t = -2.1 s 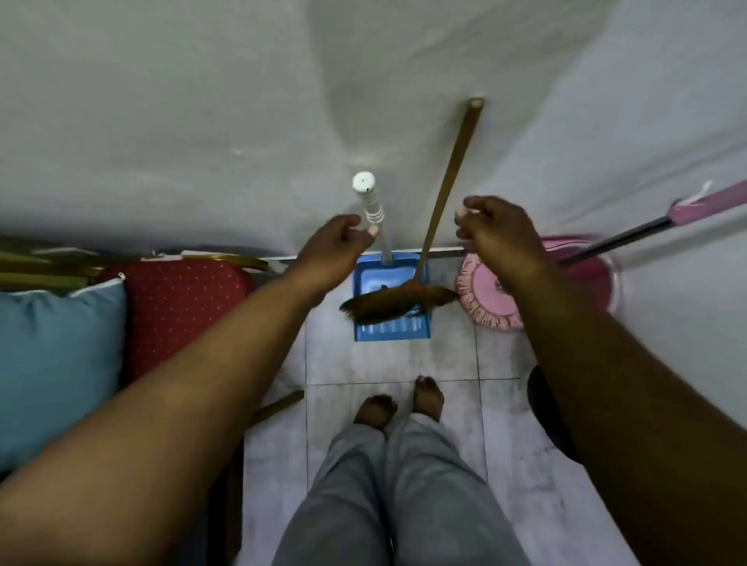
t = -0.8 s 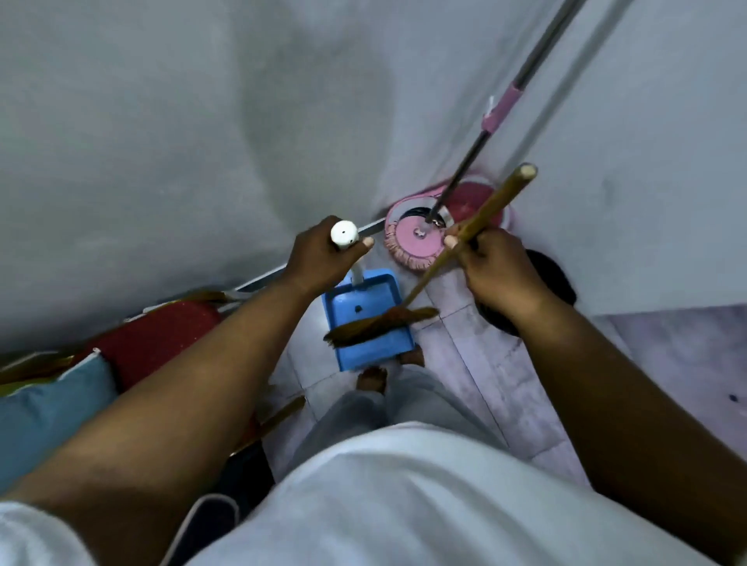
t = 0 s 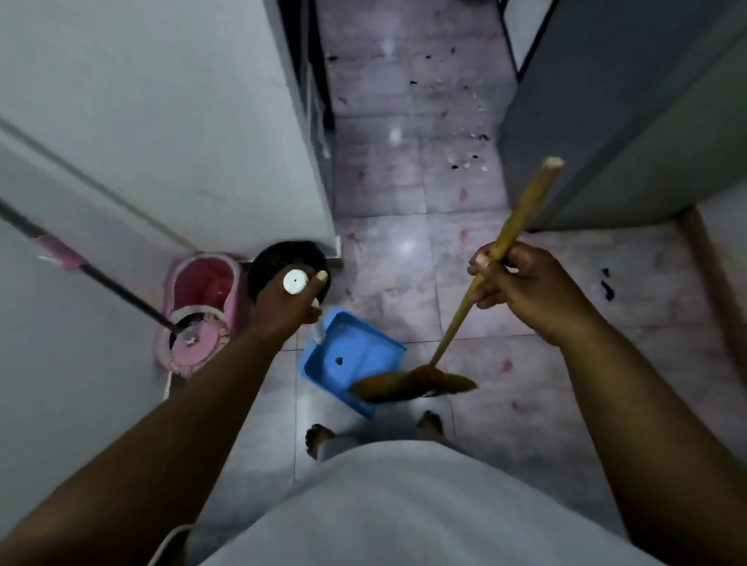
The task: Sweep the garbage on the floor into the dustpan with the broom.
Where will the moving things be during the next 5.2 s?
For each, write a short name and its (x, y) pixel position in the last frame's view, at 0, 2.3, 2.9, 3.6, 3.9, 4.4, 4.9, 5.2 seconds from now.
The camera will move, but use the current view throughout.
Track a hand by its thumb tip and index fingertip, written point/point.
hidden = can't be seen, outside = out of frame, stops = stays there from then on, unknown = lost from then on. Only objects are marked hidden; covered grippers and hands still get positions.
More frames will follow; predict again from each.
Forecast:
straw broom with wooden handle: (458, 320) (677, 312) (647, 261) (668, 321) (699, 330) (656, 346) (663, 346) (651, 338)
blue dustpan with white handle: (347, 358) (579, 274) (550, 275) (554, 275) (569, 276) (572, 282) (565, 280) (552, 277)
black and white garbage scraps: (607, 286) (607, 286) (607, 286) (615, 282) (647, 276) (616, 290) (524, 294) (524, 294)
left hand: (334, 274)/(323, 287) (539, 278)/(541, 284) (509, 281)/(509, 288) (521, 272)/(518, 281) (536, 267)/(537, 277) (551, 266)/(545, 276) (539, 267)/(534, 278) (523, 268)/(520, 277)
right hand: (487, 258)/(482, 262) (691, 339)/(684, 333) (657, 279)/(652, 273) (700, 372)/(692, 373) (719, 373)/(707, 370) (667, 371)/(653, 366) (698, 391)/(677, 387) (669, 377)/(655, 372)

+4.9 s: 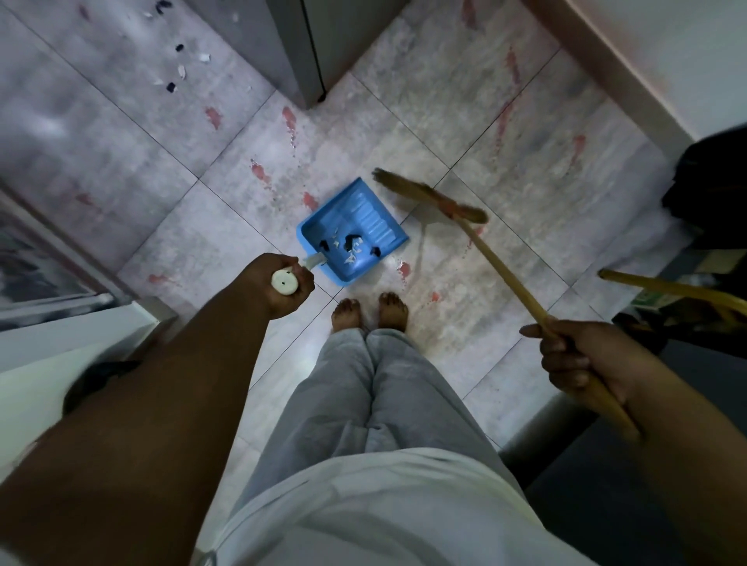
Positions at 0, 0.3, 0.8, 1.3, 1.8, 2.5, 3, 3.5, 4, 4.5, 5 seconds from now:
straw broom with wooden handle: (490, 257) (476, 244) (459, 303) (456, 259) (455, 251) (465, 256) (325, 207) (118, 164) (29, 82) outside outside
blue dustpan with white handle: (348, 237) (330, 249) (314, 257) (303, 250) (328, 252) (321, 250) (192, 295) (18, 282) outside outside outside
black and white garbage scraps: (353, 245) (353, 245) (353, 245) (353, 245) (353, 245) (353, 245) (236, 278) (117, 267) (5, 195) outside outside
left hand: (302, 262)/(311, 271) (284, 281)/(295, 289) (273, 294)/(284, 300) (264, 294)/(279, 300) (297, 280)/(307, 285) (274, 293)/(290, 300) (157, 365)/(186, 361) outside outside outside outside
right hand: (544, 324)/(522, 333) (512, 305)/(496, 311) (534, 364)/(504, 379) (531, 313)/(505, 326) (493, 282)/(479, 292) (528, 307)/(507, 323) (414, 254)/(402, 274) (206, 198)/(185, 212) (114, 121)/(94, 132) (70, 1)/(47, 4) outside

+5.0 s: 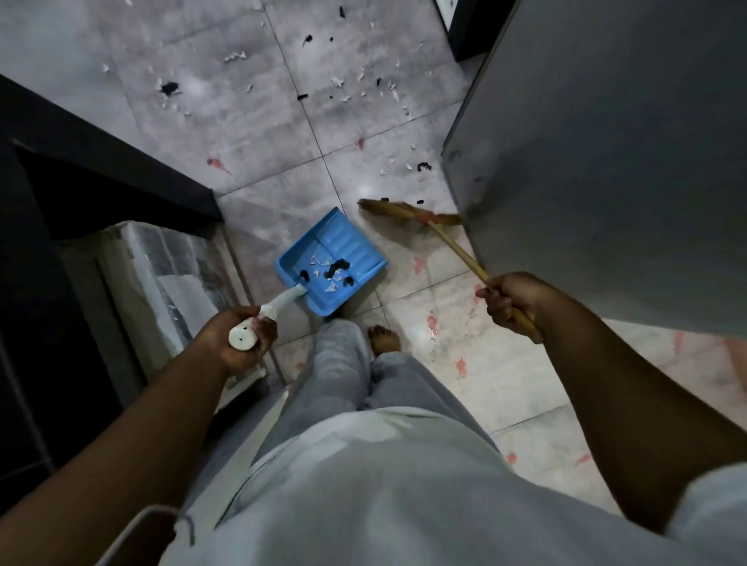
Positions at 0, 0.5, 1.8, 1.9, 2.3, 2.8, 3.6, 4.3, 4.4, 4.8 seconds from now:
straw broom with wooden handle: (455, 247) (465, 257) (403, 177) (400, 184) (411, 184) (424, 214) (413, 244) (411, 217) (411, 191) (426, 99)
blue dustpan with white handle: (327, 266) (313, 223) (303, 187) (302, 187) (301, 192) (300, 201) (296, 210) (268, 187) (264, 171) (271, 87)
black and white garbage scraps: (334, 271) (321, 232) (313, 204) (313, 204) (313, 204) (313, 204) (306, 222) (273, 209) (270, 196) (269, 120)
left hand: (267, 313)/(277, 314) (261, 254)/(274, 263) (258, 207)/(270, 215) (258, 206)/(269, 214) (251, 210)/(261, 221) (250, 218)/(261, 229) (247, 230)/(260, 241) (221, 212)/(236, 219) (215, 200)/(231, 207) (210, 120)/(221, 122)
right hand: (493, 288)/(481, 293) (502, 324)/(492, 328) (418, 211)/(405, 208) (427, 222)/(414, 222) (438, 234)/(427, 234) (458, 273)/(445, 277) (441, 291)/(426, 297) (461, 279)/(447, 286) (458, 257)/(444, 264) (458, 152)/(444, 153)

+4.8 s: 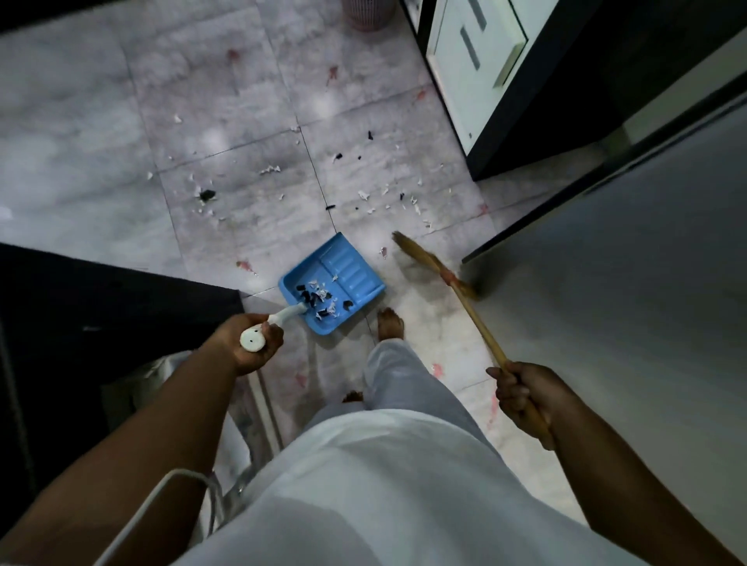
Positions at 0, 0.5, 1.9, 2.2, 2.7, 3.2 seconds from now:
straw broom with wooden handle: (472, 312) (458, 213) (399, 143) (443, 111) (436, 125) (438, 102)
blue dustpan with white handle: (327, 286) (342, 219) (267, 156) (295, 134) (321, 141) (305, 148)
black and white garbage scraps: (319, 300) (333, 236) (263, 178) (289, 157) (314, 161) (299, 167)
left hand: (269, 319)/(280, 323) (287, 250)/(297, 258) (218, 176)/(226, 179) (240, 155)/(251, 160) (267, 156)/(274, 164) (252, 169)/(261, 175)
right hand: (503, 367)/(491, 373) (488, 245)/(480, 249) (446, 178)/(434, 186) (472, 153)/(459, 152) (456, 158)/(447, 154) (461, 139)/(449, 136)

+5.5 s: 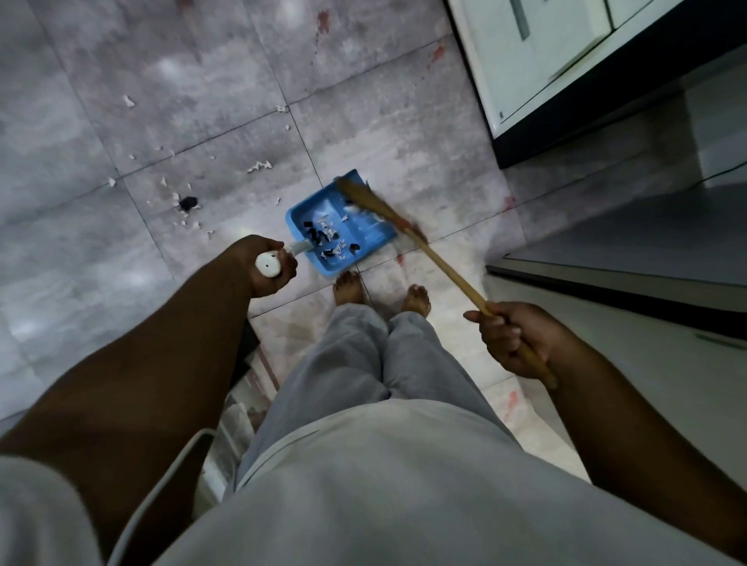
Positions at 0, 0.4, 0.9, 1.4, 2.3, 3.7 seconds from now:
straw broom with wooden handle: (441, 264) (483, 253) (469, 255) (438, 256) (460, 281) (320, 0)
blue dustpan with white handle: (336, 228) (335, 228) (326, 228) (319, 228) (309, 226) (246, 150)
black and white garbage scraps: (328, 233) (328, 233) (328, 233) (328, 233) (308, 236) (258, 170)
left hand: (285, 249)/(297, 259) (279, 255)/(292, 264) (270, 260)/(284, 268) (265, 263)/(278, 269) (263, 263)/(277, 271) (242, 254)/(264, 251)
right hand: (487, 310)/(475, 319) (524, 311)/(512, 319) (527, 314)/(514, 325) (488, 299)/(479, 311) (530, 345)/(510, 360) (380, 5)/(373, 18)

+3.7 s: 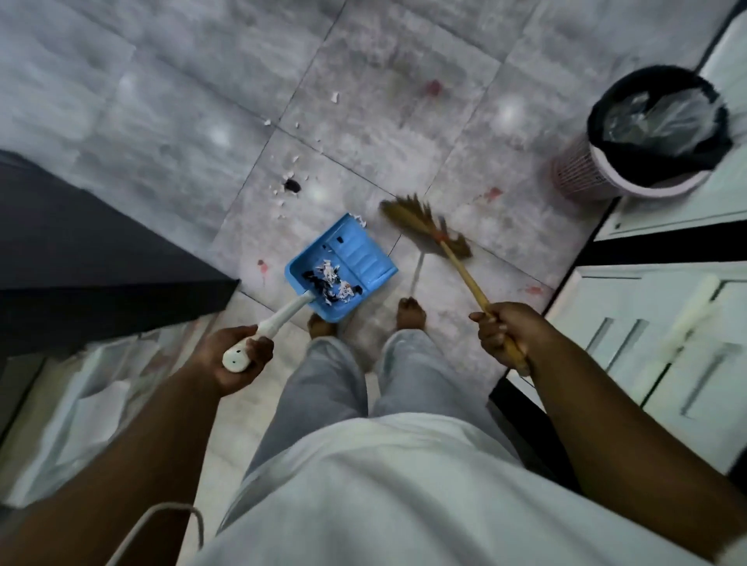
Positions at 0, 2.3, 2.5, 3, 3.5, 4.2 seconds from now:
straw broom with wooden handle: (461, 270) (244, 168) (269, 199) (387, 237) (416, 218) (421, 286)
blue dustpan with white handle: (335, 272) (216, 290) (207, 300) (212, 302) (248, 281) (261, 302)
black and white garbage scraps: (330, 282) (229, 301) (219, 310) (222, 312) (250, 291) (259, 308)
left hand: (257, 330)/(272, 338) (176, 388)/(185, 388) (165, 391)/(178, 392) (150, 380)/(184, 371) (183, 352)/(209, 352) (198, 347)/(210, 355)
right hand: (487, 312)/(474, 317) (295, 183)/(285, 185) (331, 213)/(322, 216) (458, 277)/(457, 277) (464, 263)/(460, 267) (462, 345)/(455, 352)

